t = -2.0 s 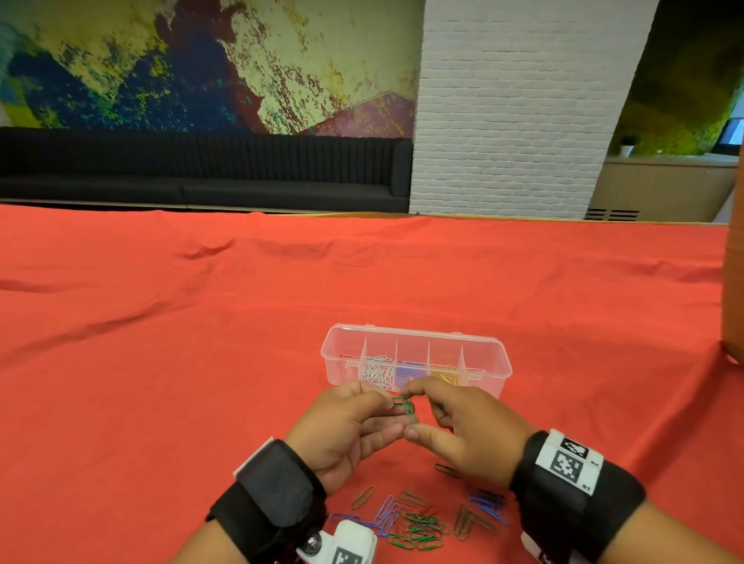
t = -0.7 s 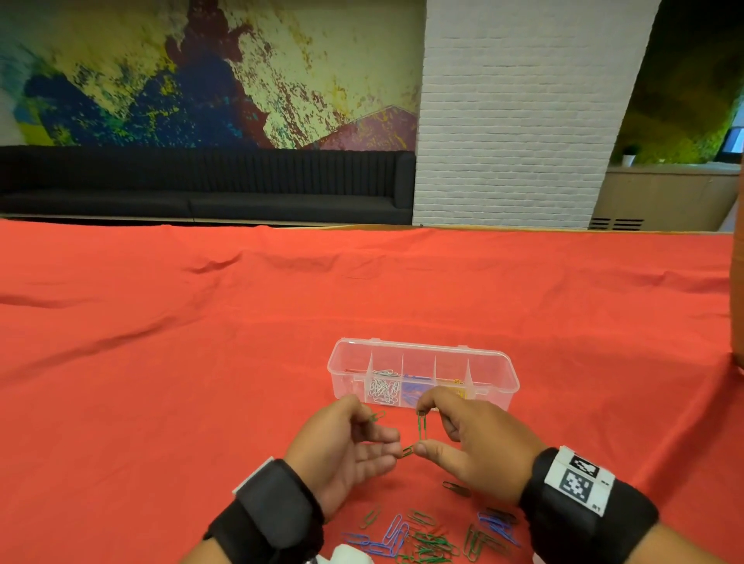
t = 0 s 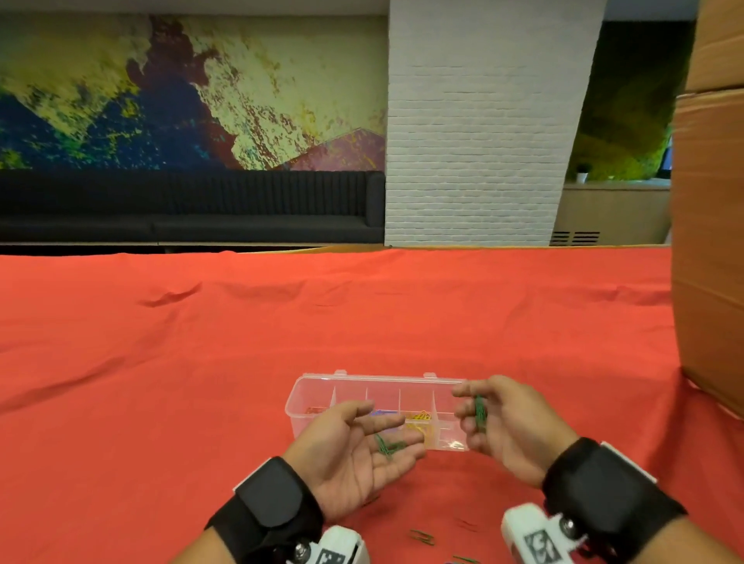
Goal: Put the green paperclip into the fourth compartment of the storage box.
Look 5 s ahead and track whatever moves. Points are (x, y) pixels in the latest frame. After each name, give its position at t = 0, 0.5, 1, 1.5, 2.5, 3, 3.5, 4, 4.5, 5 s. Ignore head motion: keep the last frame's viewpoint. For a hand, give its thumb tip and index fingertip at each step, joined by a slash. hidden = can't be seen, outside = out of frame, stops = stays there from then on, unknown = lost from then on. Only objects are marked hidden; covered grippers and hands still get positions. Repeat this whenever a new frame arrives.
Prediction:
green paperclips: (480, 413) (478, 387) hidden hidden hidden hidden hidden hidden hidden hidden
left hand: (379, 407)/(410, 425) (434, 329)/(445, 366) (333, 470)/(342, 464) (267, 549)/(282, 520) (291, 558)/(284, 542) (285, 485)/(279, 487) (303, 526)/(313, 515) (306, 500)/(289, 518) outside outside
right hand: (470, 387)/(450, 393) (487, 362)/(471, 364) (479, 417)/(476, 413) (466, 531)/(457, 526) outside (442, 515)/(420, 490) (432, 547)/(398, 547) (402, 539)/(381, 533) (430, 540)/(436, 549) (457, 535)/(437, 519)

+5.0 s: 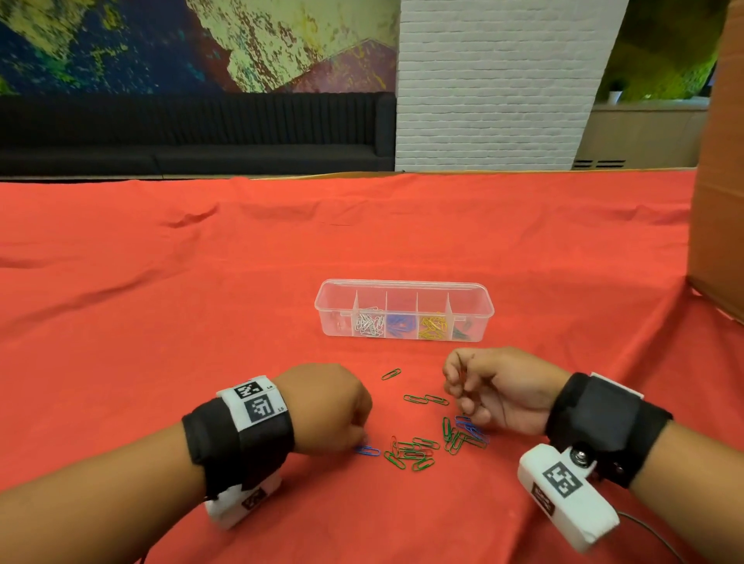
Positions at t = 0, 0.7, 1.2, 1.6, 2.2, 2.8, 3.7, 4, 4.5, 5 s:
bunch of red paperclips: hidden hidden (320, 320) (312, 291) hidden hidden hidden hidden hidden hidden
left hand: (370, 433)/(360, 419) (351, 379)/(343, 377) (333, 294)/(339, 298) (300, 242)/(331, 277) (315, 219)/(341, 260) (304, 399)/(321, 388) (328, 281)/(329, 290) (295, 372)/(297, 370) (298, 397)/(309, 396) (312, 434)/(315, 420)
right hand: (468, 391)/(452, 379) (444, 427)/(425, 427) (437, 373)/(434, 373) (425, 272)/(407, 287) (347, 216)/(348, 280) (420, 378)/(409, 372) (377, 359)/(368, 368) (371, 359)/(375, 365) (366, 391)/(374, 390) (485, 352)/(476, 343)

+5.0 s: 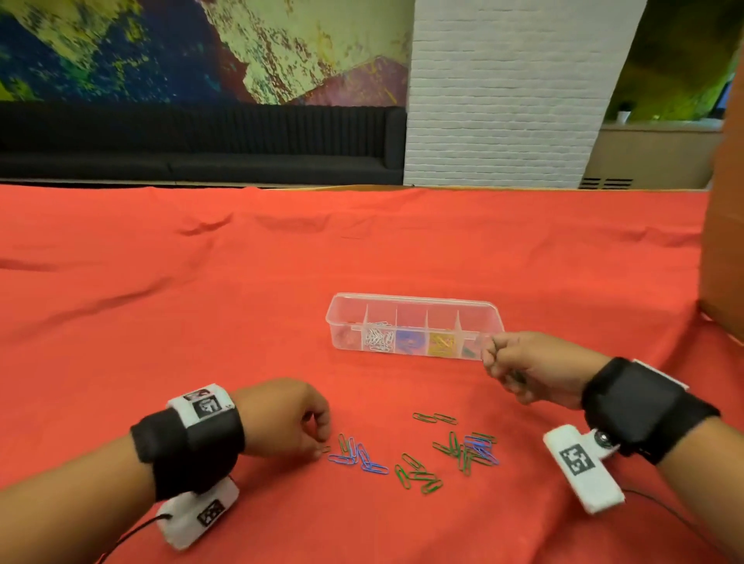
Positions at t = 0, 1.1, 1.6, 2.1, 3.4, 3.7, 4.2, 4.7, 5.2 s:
bunch of green paperclips: (516, 376) (503, 323) (500, 309) hidden hidden hidden hidden hidden hidden
bunch of green paperclips: hidden hidden hidden hidden hidden hidden (413, 471) (403, 468) (400, 408)
left hand: (321, 449)/(323, 435) (343, 390)/(347, 396) (337, 423)/(331, 417) (434, 310)/(420, 320) (471, 317)/(481, 314) (410, 390)/(422, 387) (397, 472)/(422, 447) (394, 463)/(393, 455) (390, 416)/(392, 414)
right hand: (495, 372)/(486, 363) (507, 323)/(508, 329) (489, 295)/(482, 288) (446, 439)/(418, 429) (475, 408)/(468, 407) (486, 410)/(471, 410) (498, 414)/(487, 415) (481, 415)/(466, 420) (477, 414)/(469, 416)

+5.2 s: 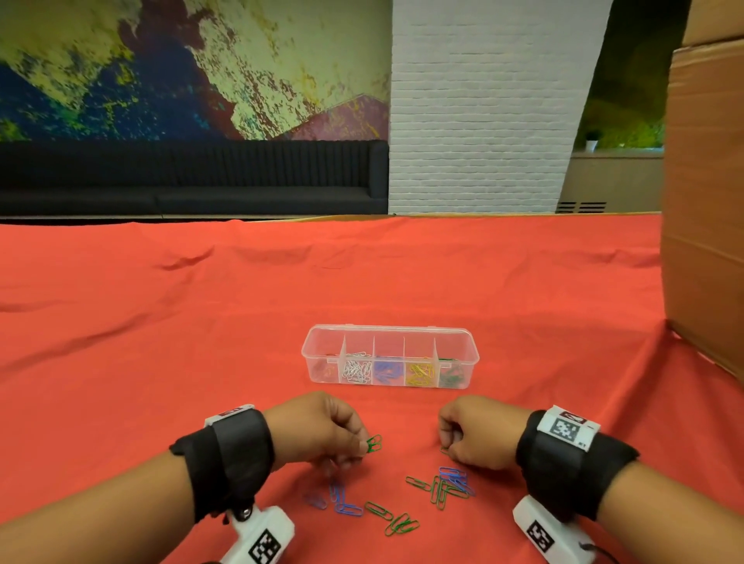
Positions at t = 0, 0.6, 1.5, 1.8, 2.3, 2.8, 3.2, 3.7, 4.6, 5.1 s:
bunch of green paperclips: (373, 443) (440, 345) (451, 341) hidden hidden hidden hidden hidden hidden hidden
bunch of green paperclips: (442, 491) (442, 491) (442, 491) (442, 491) (439, 493) (452, 442) (467, 439) hidden hidden hidden
bunch of green paperclips: (401, 526) (401, 526) (401, 526) (401, 526) (401, 526) (401, 526) (409, 519) (372, 423) (422, 359) (443, 333)
left hand: (363, 452)/(365, 450) (429, 355)/(431, 352) (444, 333)/(438, 342) (389, 442)/(396, 433) (365, 507)/(368, 501) (367, 460)/(382, 449) (409, 524)/(394, 492) (369, 431)/(377, 407) (426, 386)/(417, 401) (469, 316)/(455, 325)
right hand: (453, 445)/(445, 448) (464, 437)/(454, 437) (464, 319)/(460, 317) (460, 380)/(455, 376) (452, 489)/(448, 480) (448, 447)/(429, 421) (460, 434)/(458, 428) (441, 464)/(445, 470) (462, 333)/(452, 325) (509, 450)/(486, 441)

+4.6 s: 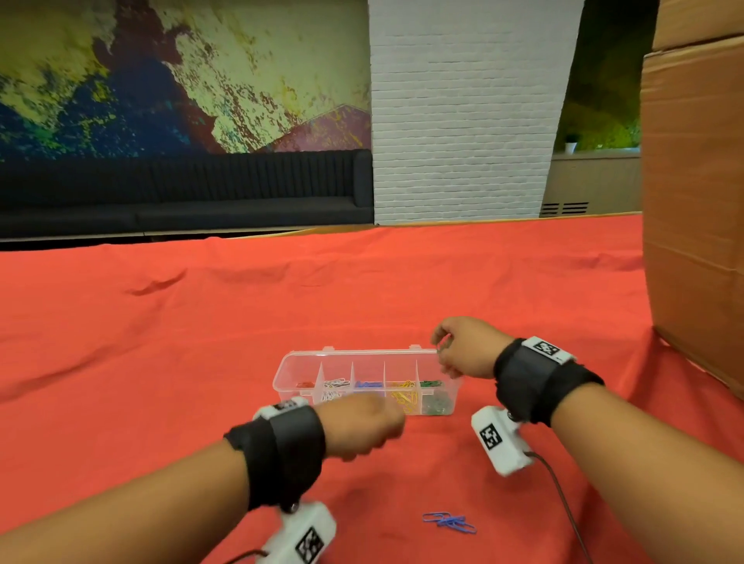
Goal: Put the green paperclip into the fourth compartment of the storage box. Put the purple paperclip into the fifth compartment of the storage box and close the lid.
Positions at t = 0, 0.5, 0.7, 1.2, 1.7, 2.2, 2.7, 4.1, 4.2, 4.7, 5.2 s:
clear plastic storage box with lid: (367, 380) (367, 380) (367, 380) (367, 380) (367, 380) (367, 380) (367, 380) (370, 383) (369, 383) (368, 391) (363, 397)
bunch of green paperclips: (401, 390) (423, 357) (432, 384) hidden hidden hidden hidden hidden hidden hidden hidden
bunch of blue-purple paperclips: (450, 522) (450, 522) (450, 522) (445, 530) (460, 461) hidden hidden hidden hidden hidden hidden
bunch of blue-purple paperclips: (309, 552) (309, 552) (309, 552) (312, 559) (289, 492) hidden hidden hidden hidden hidden hidden
blue-purple paperclip: hidden hidden hidden hidden outside outside (315, 560) hidden hidden hidden hidden
left hand: (404, 423)/(395, 440) (449, 338)/(436, 348) (415, 348)/(422, 337) (287, 561)/(314, 538) (275, 502)/(281, 505) (298, 482)/(314, 480) (282, 560)/(289, 547) (294, 354)/(291, 355) (288, 370)/(293, 366) (263, 324)/(297, 364) (276, 334)/(305, 355)
right hand: (443, 356)/(433, 347) (497, 490)/(472, 480) (475, 531)/(454, 498) (463, 522)/(449, 522) (470, 462)/(449, 465) (341, 534)/(344, 546) (326, 555)/(329, 553) (448, 366)/(451, 359) (453, 372)/(448, 361) (451, 363)/(437, 346) (457, 336)/(441, 352)

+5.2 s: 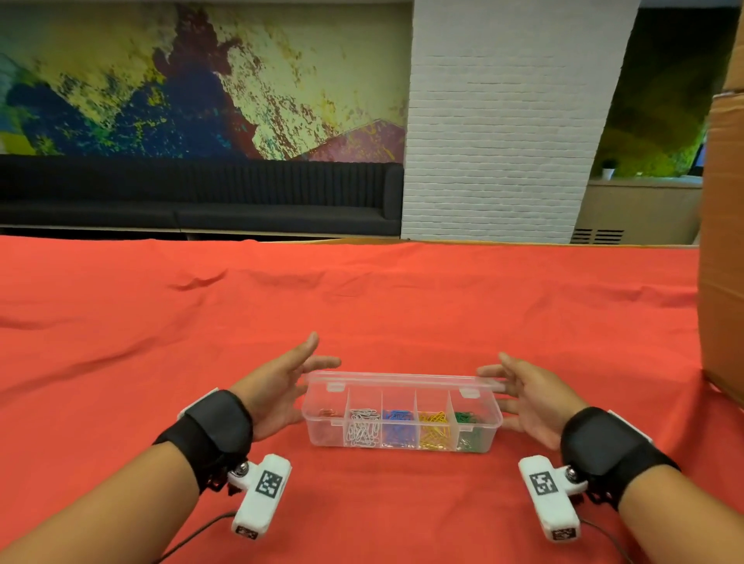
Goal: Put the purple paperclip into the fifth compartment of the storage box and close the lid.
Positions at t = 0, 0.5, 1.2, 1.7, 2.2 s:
left hand: (323, 342)/(346, 365) (336, 425)/(345, 377) (332, 338)/(339, 336) (333, 434)/(346, 401) (340, 429)/(345, 403)
right hand: (497, 360)/(479, 375) (496, 530)/(493, 511) (498, 363)/(493, 368) (471, 432)/(451, 408) (477, 434)/(472, 431)

